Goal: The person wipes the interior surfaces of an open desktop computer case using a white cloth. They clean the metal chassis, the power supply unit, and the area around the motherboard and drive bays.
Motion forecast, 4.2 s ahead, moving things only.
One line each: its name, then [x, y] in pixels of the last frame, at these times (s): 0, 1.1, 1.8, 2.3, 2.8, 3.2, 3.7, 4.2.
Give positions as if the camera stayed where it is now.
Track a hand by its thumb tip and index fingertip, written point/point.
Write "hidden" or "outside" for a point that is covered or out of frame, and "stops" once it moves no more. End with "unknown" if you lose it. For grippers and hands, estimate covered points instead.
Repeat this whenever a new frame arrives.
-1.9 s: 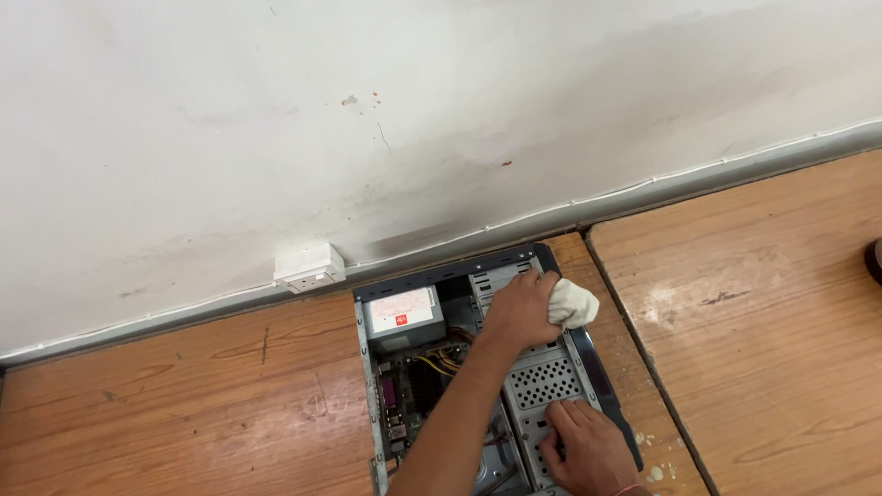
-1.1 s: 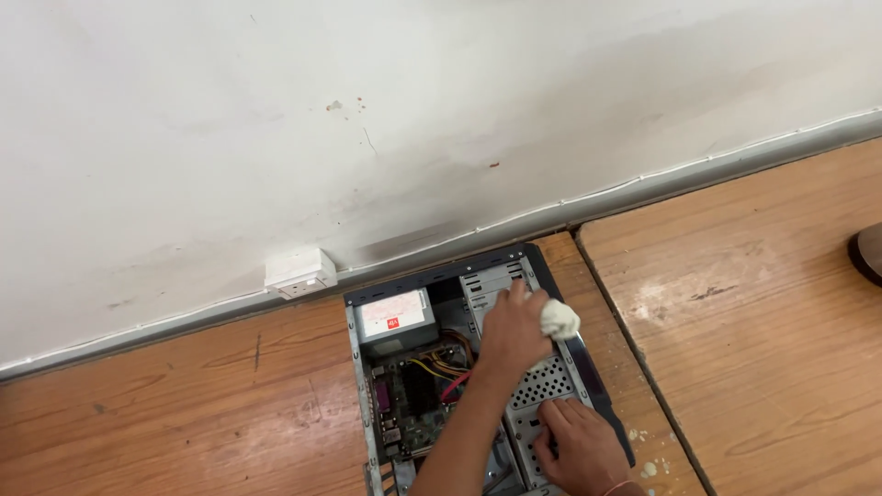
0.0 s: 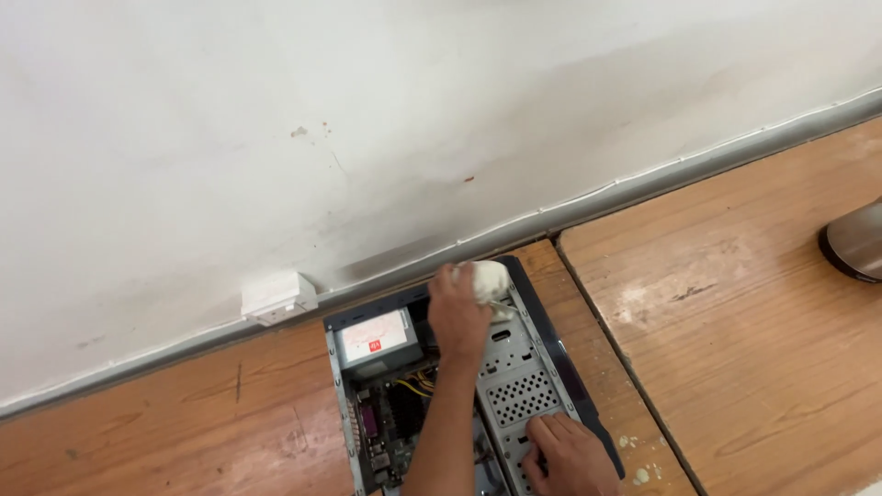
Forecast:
white cloth: [488, 282] [417, 293] [419, 316] [371, 315] [386, 315] [401, 325] [341, 323] [531, 298]
left hand: [490, 300]/[485, 263] [428, 313]/[393, 275] [426, 349]/[417, 303] [367, 334]/[373, 305] [391, 339]/[375, 298] [402, 345]/[413, 316] [361, 338]/[352, 304] [538, 323]/[557, 293]

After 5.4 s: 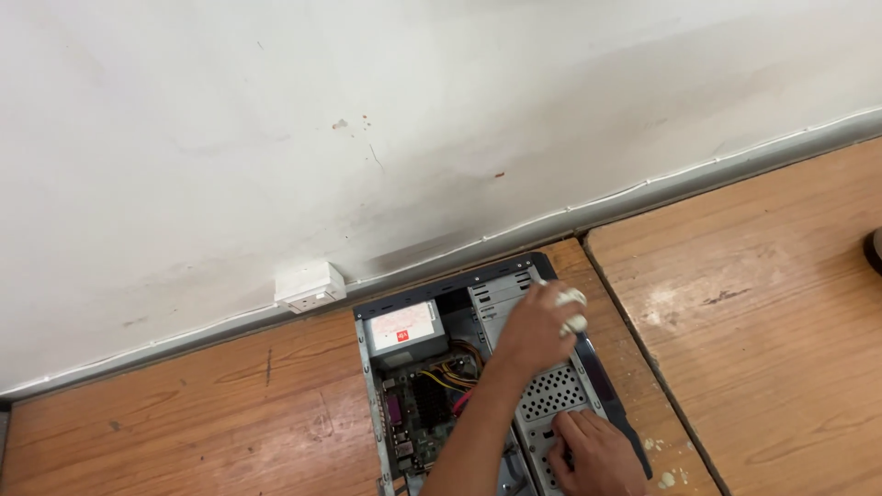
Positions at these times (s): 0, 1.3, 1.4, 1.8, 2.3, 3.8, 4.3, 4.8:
white cloth: [569, 310] [361, 295] [374, 297] [408, 306] [429, 304] [366, 318] [544, 277] [525, 309]
left hand: [568, 339]/[581, 316] [378, 318]/[370, 292] [389, 320]/[375, 295] [419, 331]/[426, 311] [437, 335]/[446, 313] [384, 331]/[367, 310] [557, 310]/[553, 275] [536, 333]/[531, 302]

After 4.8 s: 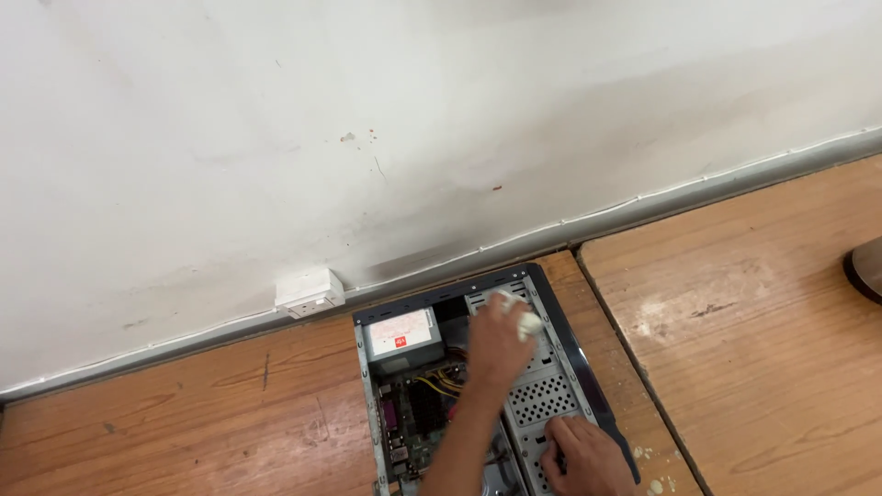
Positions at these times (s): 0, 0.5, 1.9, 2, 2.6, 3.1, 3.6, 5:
white cloth: [520, 316] [569, 352] [500, 357] [504, 370] [540, 394] [552, 426] [563, 423] [561, 394]
left hand: [530, 339]/[525, 310] [566, 361]/[551, 336] [394, 475]/[375, 459] stops
right hand: [552, 447]/[552, 433] [550, 425]/[574, 368] [503, 398]/[490, 361] [504, 406]/[483, 361] [547, 437]/[529, 407] [555, 450]/[539, 407] [567, 459]/[547, 419] [552, 426]/[555, 373]

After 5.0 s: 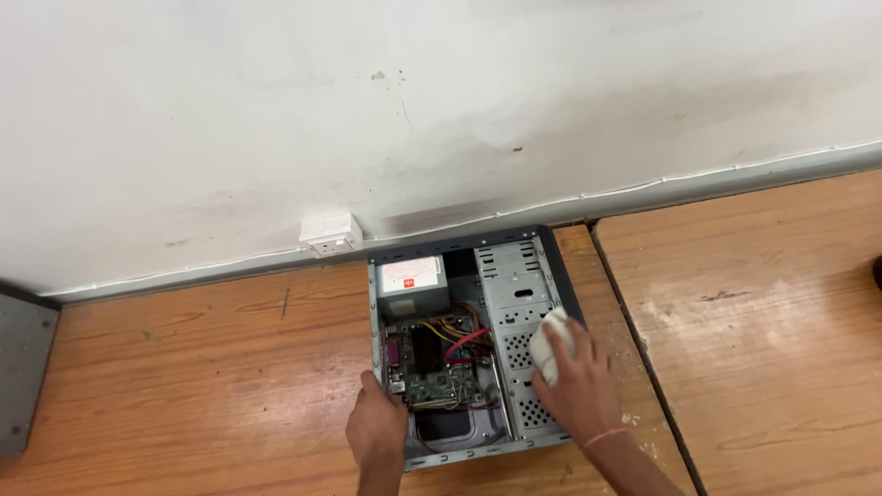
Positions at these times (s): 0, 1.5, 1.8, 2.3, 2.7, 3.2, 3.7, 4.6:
white cloth: [551, 343] [537, 394] [567, 419] [527, 449] [507, 455] [555, 465] [590, 453] outside
left hand: [389, 395]/[373, 385] [397, 391]/[377, 382] [401, 389]/[377, 383] [463, 469]/[431, 433] [431, 475]/[430, 442] [432, 483]/[430, 453] [438, 482]/[433, 444] outside/[442, 470]
right hand: [539, 371]/[548, 323] [538, 420]/[521, 362] [566, 432]/[572, 388] [534, 481]/[521, 429] [517, 489]/[509, 423] [551, 485]/[564, 433] [588, 474]/[591, 428] [455, 484]/[439, 463]

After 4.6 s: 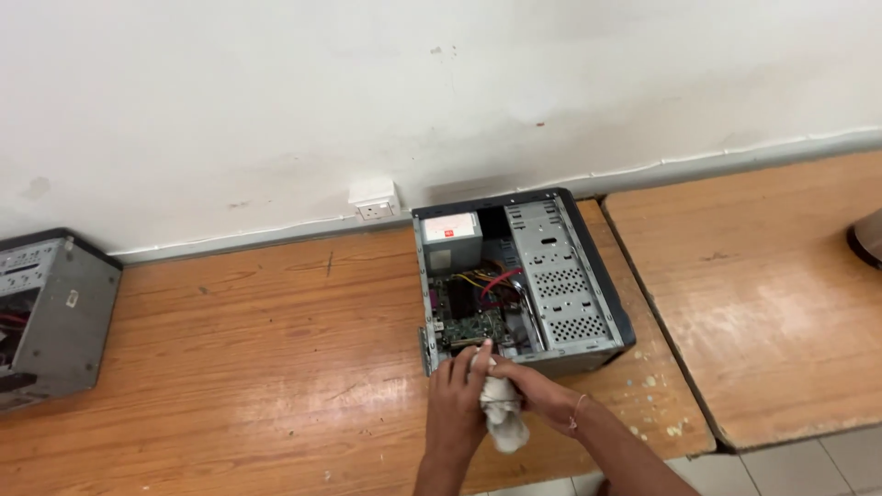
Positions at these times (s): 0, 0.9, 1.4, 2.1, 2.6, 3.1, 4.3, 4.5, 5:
white cloth: [502, 409] [414, 308] [435, 337] [439, 322] [438, 299] [435, 273] [429, 268] [433, 273] [448, 276]
left hand: [492, 400]/[485, 342] [411, 311]/[382, 294] [451, 345]/[416, 326] [447, 334]/[432, 314] [444, 312]/[430, 290] [443, 283]/[427, 263] [439, 275]/[407, 257] [441, 291]/[415, 264] [438, 290]/[431, 261]
right hand: [494, 362]/[475, 359] [548, 344]/[545, 322] [549, 343]/[544, 318] stops

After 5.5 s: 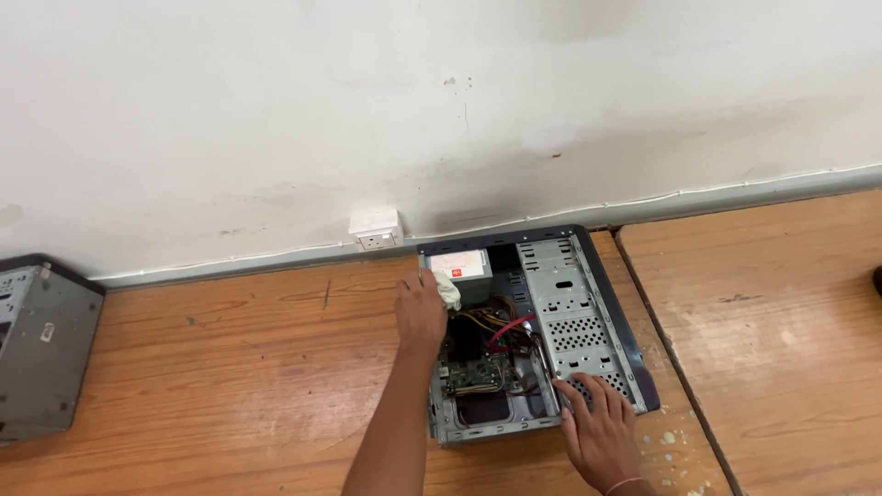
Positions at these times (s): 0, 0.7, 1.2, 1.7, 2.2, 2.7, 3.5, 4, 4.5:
white cloth: [445, 289] [454, 350] [434, 272] [415, 280] [433, 364] [447, 317] [448, 340] [463, 396] [590, 407]
left hand: [436, 304]/[426, 280] [443, 369]/[436, 337] [429, 286]/[413, 264] [425, 288]/[399, 266] [440, 388]/[414, 346] [436, 338]/[433, 304] [443, 364]/[436, 324] [462, 430]/[451, 378] [637, 449]/[564, 367]
right hand: [567, 411]/[560, 383] [569, 413]/[562, 383] [566, 414]/[560, 384] [567, 413]/[560, 383] [567, 416]/[561, 385] [567, 414]/[561, 383] [571, 416]/[565, 387] [570, 416]/[566, 389] [585, 407]/[577, 373]

